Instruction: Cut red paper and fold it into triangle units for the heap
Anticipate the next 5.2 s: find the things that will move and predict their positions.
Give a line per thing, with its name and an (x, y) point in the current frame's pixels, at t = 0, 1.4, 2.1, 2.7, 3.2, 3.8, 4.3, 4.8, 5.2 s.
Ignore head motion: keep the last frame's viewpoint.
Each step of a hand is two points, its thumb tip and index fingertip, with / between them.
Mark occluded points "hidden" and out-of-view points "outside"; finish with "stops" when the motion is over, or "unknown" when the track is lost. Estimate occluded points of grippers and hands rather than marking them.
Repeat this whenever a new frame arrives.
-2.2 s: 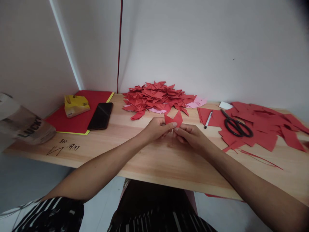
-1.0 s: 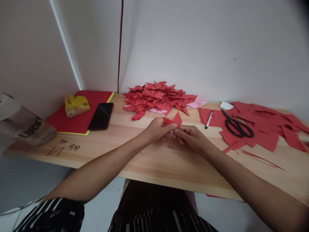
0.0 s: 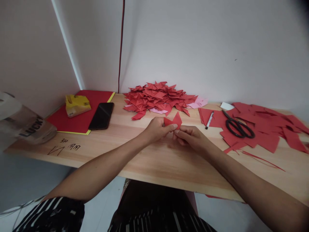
left hand: (181, 126)/(170, 134) (181, 125)/(173, 134) (182, 130)/(177, 135) (171, 127)/(174, 121) (172, 125)/(173, 128) (170, 121)/(169, 126) stops
right hand: (173, 131)/(176, 140) (176, 127)/(177, 138) (179, 125)/(178, 127) (181, 122)/(183, 121) (182, 121)/(178, 121) (176, 128)/(178, 118) (178, 127)/(181, 121) (177, 128)/(176, 126) (177, 128)/(176, 127)

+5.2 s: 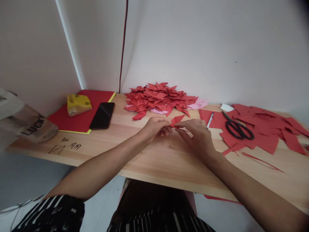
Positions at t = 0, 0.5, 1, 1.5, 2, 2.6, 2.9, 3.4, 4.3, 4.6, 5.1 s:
left hand: (171, 122)/(171, 127) (172, 123)/(171, 127) (178, 127)/(174, 131) (175, 127)/(174, 132) (175, 127)/(173, 132) (175, 128)/(172, 134) stops
right hand: (177, 129)/(176, 127) (179, 127)/(177, 127) (180, 126)/(181, 130) (179, 127)/(181, 131) (179, 126)/(180, 132) (178, 127)/(181, 133) (177, 128)/(181, 134) (177, 128)/(180, 136) stops

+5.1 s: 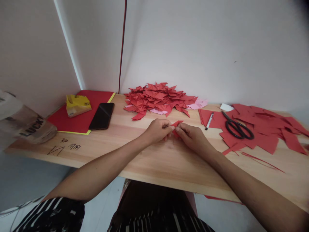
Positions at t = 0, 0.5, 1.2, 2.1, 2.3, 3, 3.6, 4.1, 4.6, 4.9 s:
folded red paper piece: (176, 126) (176, 126) (176, 125) (176, 123) (177, 123) (182, 119) (180, 121) (182, 122) stops
left hand: (174, 128)/(171, 134) (175, 129)/(171, 134) (174, 129)/(171, 134) (175, 128)/(172, 133) (175, 128)/(173, 135) (178, 123)/(176, 132) (175, 126)/(179, 120) (177, 128)/(179, 127) (179, 129)/(177, 126) (179, 129)/(177, 127)
right hand: (176, 129)/(181, 137) (176, 129)/(181, 137) (176, 129)/(181, 137) (176, 128)/(177, 132) (177, 128)/(179, 134) (179, 123)/(184, 132) (180, 124)/(182, 129) (181, 125)/(189, 131) (181, 127)/(185, 131) (181, 127)/(183, 131)

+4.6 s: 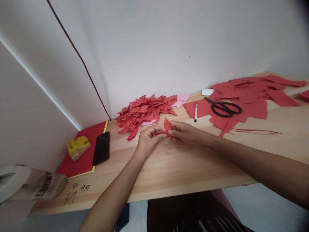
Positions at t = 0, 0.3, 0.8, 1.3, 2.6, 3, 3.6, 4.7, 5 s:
folded red paper piece: (167, 128) (167, 128) (164, 128) (163, 128) (161, 129) (162, 129) (160, 128) (162, 128) (164, 131)
left hand: (167, 135)/(165, 132) (166, 135)/(165, 134) (166, 132)/(163, 134) (165, 131)/(159, 129) (165, 130)/(157, 139) (165, 131)/(159, 140) (167, 130)/(162, 137) (159, 124)/(160, 140) (169, 136)/(167, 127)
right hand: (167, 133)/(172, 135) (166, 133)/(171, 136) (167, 133)/(173, 135) (164, 134)/(169, 139) (165, 138)/(171, 140) (166, 139)/(173, 142) (165, 137)/(173, 138) (166, 129)/(172, 134) (165, 131)/(169, 135)

